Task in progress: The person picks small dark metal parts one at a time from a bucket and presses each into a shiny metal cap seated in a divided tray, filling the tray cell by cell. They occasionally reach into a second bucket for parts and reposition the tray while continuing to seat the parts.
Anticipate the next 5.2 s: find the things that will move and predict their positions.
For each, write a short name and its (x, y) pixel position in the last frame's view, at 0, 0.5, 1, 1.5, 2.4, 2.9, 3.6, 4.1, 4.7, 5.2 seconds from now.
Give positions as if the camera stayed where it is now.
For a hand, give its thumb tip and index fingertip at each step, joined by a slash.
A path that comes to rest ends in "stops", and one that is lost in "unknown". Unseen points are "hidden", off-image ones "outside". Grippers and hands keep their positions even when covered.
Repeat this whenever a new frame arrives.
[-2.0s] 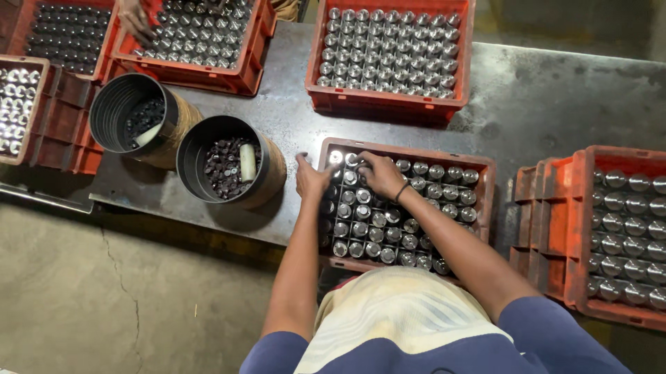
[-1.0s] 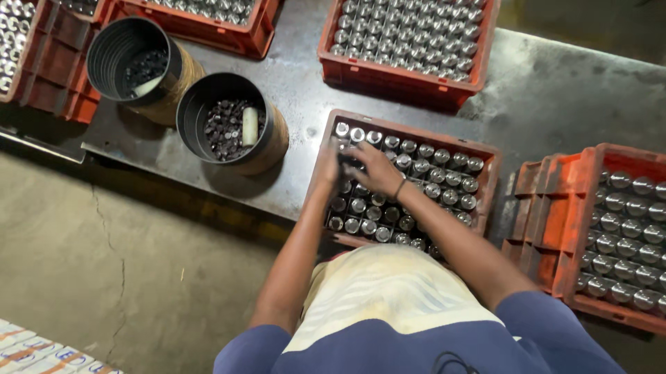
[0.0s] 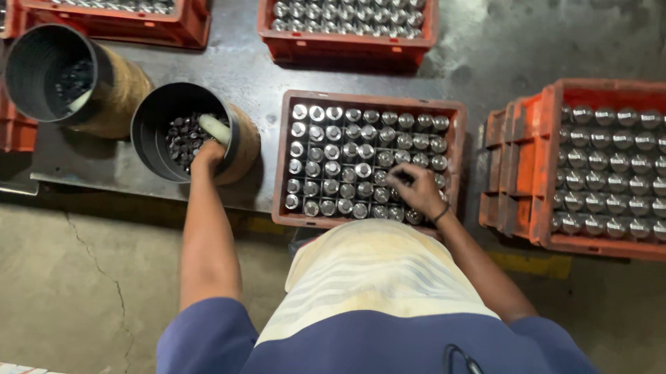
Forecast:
pale plastic cylinder: (215, 128) (236, 150) stops
handful of small dark metal parts: hidden (227, 158) (348, 184) (366, 199) (366, 193) (375, 193) (373, 191) (358, 214) hidden hidden
left hand: (236, 141)/(233, 137) (227, 142)/(236, 144) (359, 177)/(364, 183) (377, 195)/(375, 197) (379, 192)/(375, 198) (379, 204)/(378, 191) (380, 199)/(382, 188) (365, 218)/(367, 213) (352, 235)/(365, 232) (242, 168)/(224, 157)
right hand: (389, 180)/(391, 175) (400, 181)/(404, 175) (380, 177)/(391, 168) (398, 199)/(402, 195) (389, 200)/(389, 190) (397, 203)/(403, 199) (382, 212)/(383, 200) (389, 227)/(397, 223) (388, 223)/(401, 220) (416, 212)/(424, 207)

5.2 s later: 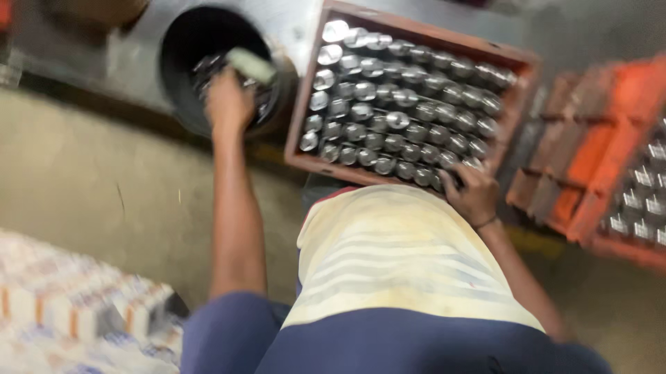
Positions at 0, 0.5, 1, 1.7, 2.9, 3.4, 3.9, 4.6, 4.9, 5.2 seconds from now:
handful of small dark metal parts: hidden hidden hidden (409, 160) (410, 121) (390, 122) (388, 107) (385, 108) (365, 114) (323, 124)
right hand: (444, 172)/(453, 168) (460, 147)/(467, 142) (462, 147)/(465, 140) (421, 161)/(413, 149) (445, 122)/(455, 117) (433, 110)/(447, 92) (418, 106)/(420, 102) (405, 123)/(402, 103) (413, 68)/(421, 68) (420, 69)/(425, 64)

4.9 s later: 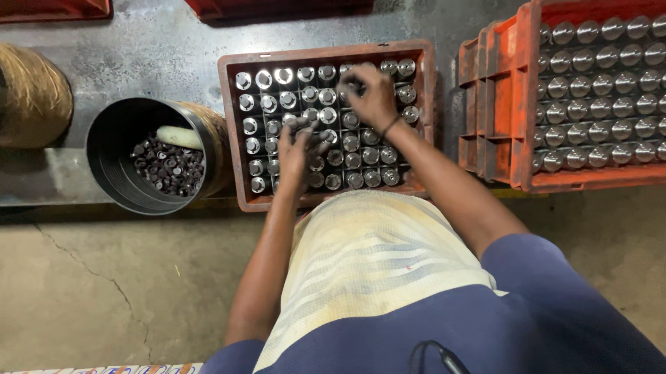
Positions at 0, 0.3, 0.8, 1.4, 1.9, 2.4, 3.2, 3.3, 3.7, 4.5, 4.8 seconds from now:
handful of small dark metal parts: (308, 136) (271, 158) hidden hidden hidden hidden hidden hidden hidden hidden hidden
handful of small dark metal parts: hidden hidden hidden (155, 135) (316, 151) (310, 145) (334, 138) (335, 136) (375, 89) (352, 88) (350, 115)
left hand: (307, 129)/(307, 121) (271, 148)/(272, 143) (196, 140)/(182, 130) (163, 120)/(156, 122) (329, 139)/(332, 155) (306, 117)/(314, 128) (349, 132)/(347, 132) (353, 133)/(350, 132) (383, 92)/(380, 82) (372, 82)/(366, 91) (346, 98)/(360, 97)
right hand: (335, 82)/(342, 80) (343, 80)/(346, 74) (340, 100)/(343, 72) (360, 117)/(358, 109) (329, 152)/(325, 140) (359, 61)/(373, 61) (353, 143)/(353, 129) (358, 141)/(357, 128) (390, 111)/(390, 107) (416, 118)/(411, 109) (409, 84)/(405, 76)

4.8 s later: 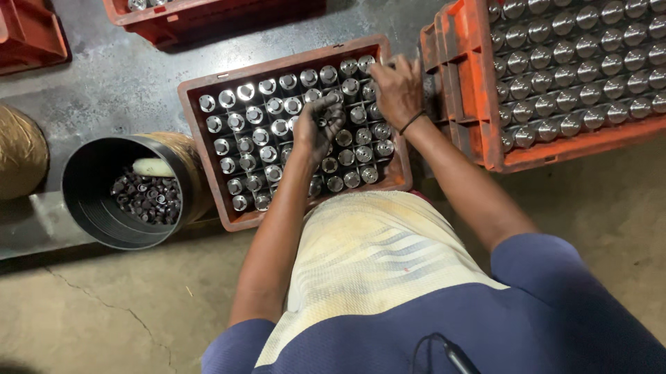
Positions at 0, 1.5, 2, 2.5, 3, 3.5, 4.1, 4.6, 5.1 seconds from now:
handful of small dark metal parts: (325, 118) (346, 68) (342, 95) (352, 150) (360, 113) hidden hidden hidden hidden
handful of small dark metal parts: hidden hidden hidden hidden hidden hidden hidden (254, 162) (331, 150)
left hand: (318, 103)/(331, 100) (349, 73)/(352, 63) (340, 107)/(345, 87) (369, 156)/(363, 150) (369, 125)/(359, 112) (309, 131)/(297, 130) (186, 190)/(180, 178) (247, 141)/(255, 141) (346, 146)/(346, 144)
right hand: (377, 80)/(371, 73) (376, 64)/(372, 57) (371, 54)/(387, 34) (373, 161)/(371, 148) (378, 121)/(379, 110) (410, 117)/(412, 103) (404, 134)/(406, 124) (363, 149)/(364, 131) (373, 165)/(372, 159)

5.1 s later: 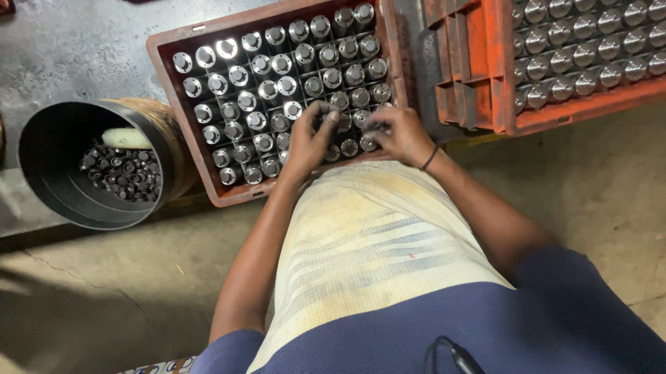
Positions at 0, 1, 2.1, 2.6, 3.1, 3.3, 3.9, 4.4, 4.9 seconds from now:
handful of small dark metal parts: (322, 121) (332, 125) (355, 113) (318, 120) (251, 169) (234, 198) (203, 200) hidden hidden
left hand: (337, 115)/(338, 114) (345, 125)/(346, 118) (367, 121)/(363, 111) (343, 116)/(339, 112) (262, 157)/(254, 154) (241, 181)/(236, 182) (207, 183)/(201, 183) (208, 184)/(205, 167) (181, 176)/(171, 169)
right hand: (366, 135)/(365, 129) (368, 117)/(362, 107) (386, 101)/(389, 103) (355, 87)/(348, 97) (321, 116)/(316, 114) (289, 129)/(285, 133) (297, 120)/(293, 117) (404, 126)/(405, 120) (389, 127)/(391, 120)

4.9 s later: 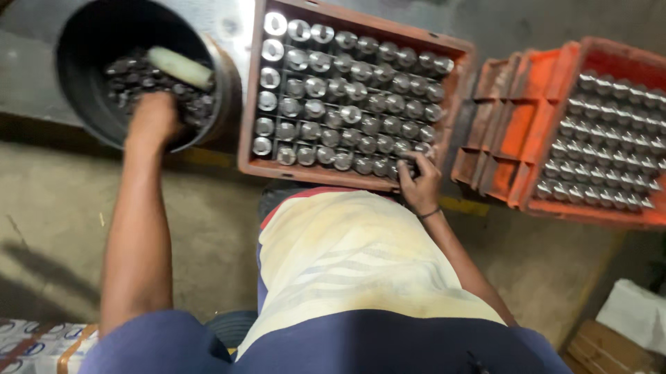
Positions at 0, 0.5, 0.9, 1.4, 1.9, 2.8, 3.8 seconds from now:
handful of small dark metal parts: hidden (372, 168) (364, 149) (349, 149) (339, 149) hidden hidden
left hand: (182, 121)/(174, 110) (381, 181)/(380, 166) (380, 161)/(381, 155) (369, 156)/(369, 154) (360, 153)/(360, 148) (199, 136)/(189, 121) (212, 95)/(211, 81)
right hand: (401, 161)/(405, 156) (384, 175)/(381, 169) (409, 167)/(406, 159) (411, 140)/(416, 134) (421, 166)/(425, 142) (431, 166)/(435, 147) (424, 167)/(428, 149)

